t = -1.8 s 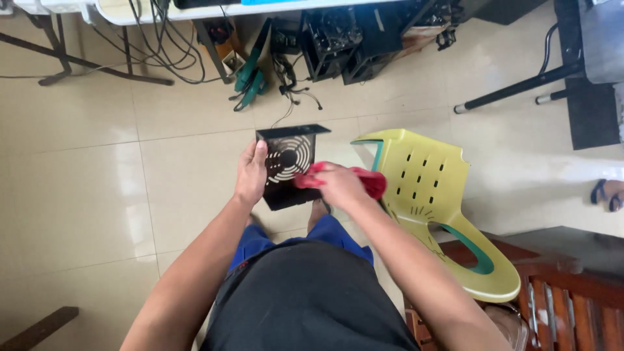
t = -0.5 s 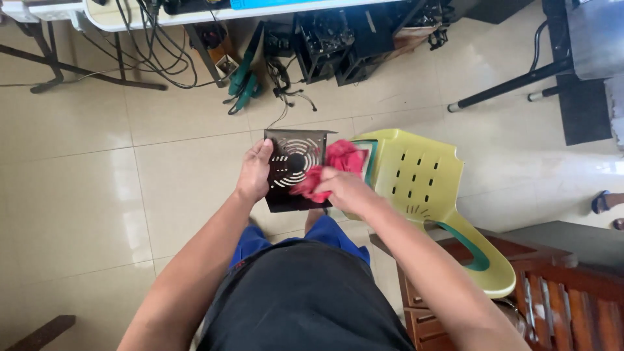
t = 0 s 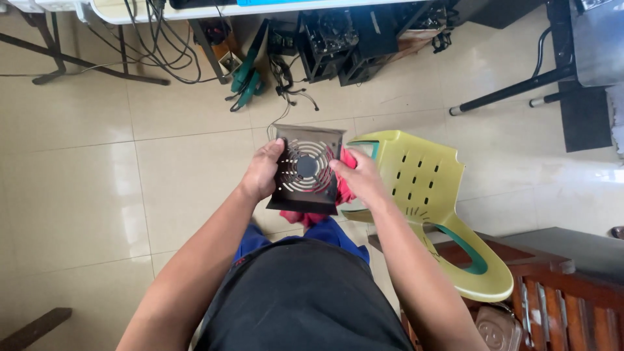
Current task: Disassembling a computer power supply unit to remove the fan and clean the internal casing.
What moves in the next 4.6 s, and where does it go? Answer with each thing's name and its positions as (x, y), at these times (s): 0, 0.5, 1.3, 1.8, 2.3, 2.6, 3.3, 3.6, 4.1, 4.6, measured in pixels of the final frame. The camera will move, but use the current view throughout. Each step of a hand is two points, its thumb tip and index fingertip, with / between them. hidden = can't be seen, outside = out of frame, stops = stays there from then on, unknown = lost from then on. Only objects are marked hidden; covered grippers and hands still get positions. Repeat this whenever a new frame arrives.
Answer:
black power supply cover with fan grille: (306, 170) (315, 139) (312, 147) (296, 148) (300, 154) (283, 124) (287, 115) (299, 135) (280, 133) (279, 160)
red cloth: (341, 183) (336, 176) (281, 137) (307, 131) (320, 181) (308, 191) (322, 170) (332, 163) (346, 143) (318, 134)
left hand: (283, 139)/(291, 138) (242, 162)/(268, 154) (294, 157)/(274, 155) (298, 155)/(275, 151) (303, 158)/(279, 153) (283, 133)/(255, 129) (296, 123)/(257, 106) (313, 140)/(279, 124) (270, 130)/(249, 137) (268, 143)/(257, 133)
right hand: (334, 161)/(340, 152) (329, 150)/(334, 157) (292, 157)/(284, 142) (305, 139)/(301, 129) (320, 145)/(316, 129) (308, 177)/(301, 176) (319, 156)/(311, 148) (337, 126)/(335, 122) (355, 118)/(361, 112) (282, 140)/(278, 122)

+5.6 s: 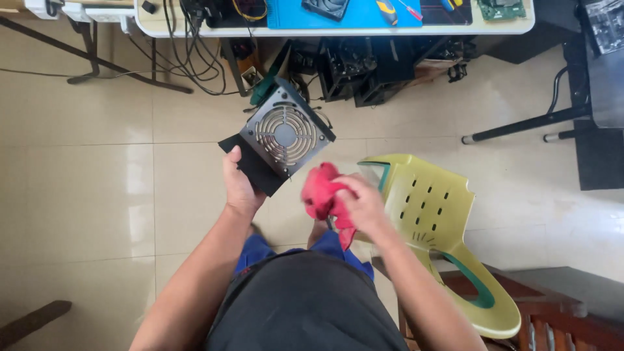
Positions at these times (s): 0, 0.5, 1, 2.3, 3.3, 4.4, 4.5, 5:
black power supply cover with fan grille: (279, 137) (327, 137) (302, 152) (292, 150) (288, 169) (280, 162) (283, 159) (294, 160)
red cloth: (325, 197) (301, 206) (312, 152) (335, 185) (314, 193) (339, 215) (326, 199) (352, 190)
left hand: (240, 141)/(260, 129) (280, 146)/(284, 128) (289, 148)/(282, 136) (248, 150)/(284, 139) (257, 110)/(271, 130) (252, 98)/(255, 131) (258, 99)/(261, 131) (278, 104)/(285, 134)
right hand: (336, 189)/(330, 179) (297, 164)/(287, 146) (312, 150)/(313, 129) (289, 186)/(293, 186) (306, 185)/(304, 177) (338, 216)/(335, 202) (328, 205)/(327, 185) (295, 171)/(296, 149)

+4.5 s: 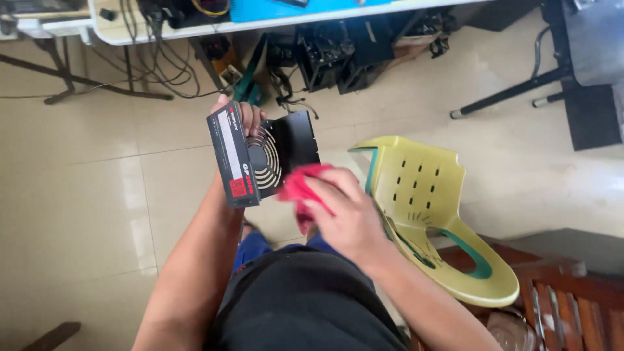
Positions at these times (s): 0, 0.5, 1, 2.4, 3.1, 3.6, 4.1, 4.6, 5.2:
black power supply cover with fan grille: (261, 156) (270, 155) (258, 145) (265, 154) (291, 167) (285, 165) (289, 174) stops
red cloth: (304, 190) (333, 179) (276, 170) (319, 181) (341, 176) (344, 172) (295, 149) (290, 137) (295, 147)
left hand: (228, 98)/(235, 130) (247, 100)/(257, 130) (219, 98)/(231, 127) (219, 99)/(231, 122) (245, 138)/(303, 145) (246, 145)/(312, 153) (257, 160)/(301, 160) (260, 151)/(307, 157) (258, 151)/(304, 158)
right hand: (307, 195)/(304, 176) (274, 166)/(272, 144) (281, 191)/(273, 176) (307, 187)/(305, 172) (340, 151)/(345, 154) (339, 161)/(344, 153) (287, 171)/(288, 166) (290, 160)/(290, 159) (297, 154)/(294, 152)

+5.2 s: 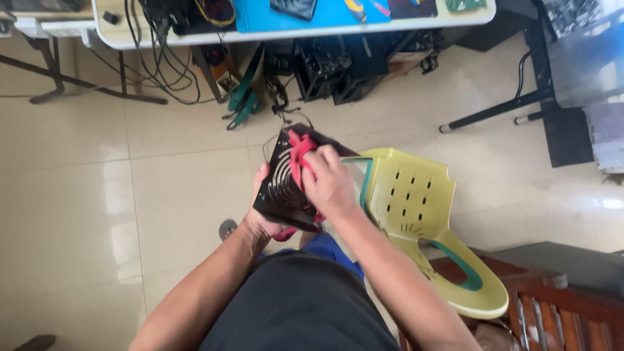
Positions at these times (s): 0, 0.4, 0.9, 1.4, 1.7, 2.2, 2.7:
black power supply cover with fan grille: (294, 182) (293, 177) (280, 171) (286, 178) (283, 171) (286, 163) (273, 143)
red cloth: (300, 156) (305, 154) (294, 195) (301, 204) (302, 190) (405, 201) (402, 195)
left hand: (262, 159)/(307, 166) (257, 152)/(311, 160) (237, 154)/(287, 153) (250, 163)/(298, 164) (244, 150)/(296, 153) (245, 151)/(307, 155) (234, 130)/(284, 130)
right hand: (303, 163)/(300, 161) (304, 164)/(301, 154) (301, 201)/(293, 196) (311, 208)/(304, 204) (304, 205)/(296, 200) (440, 183)/(442, 175) (424, 194)/(432, 188)

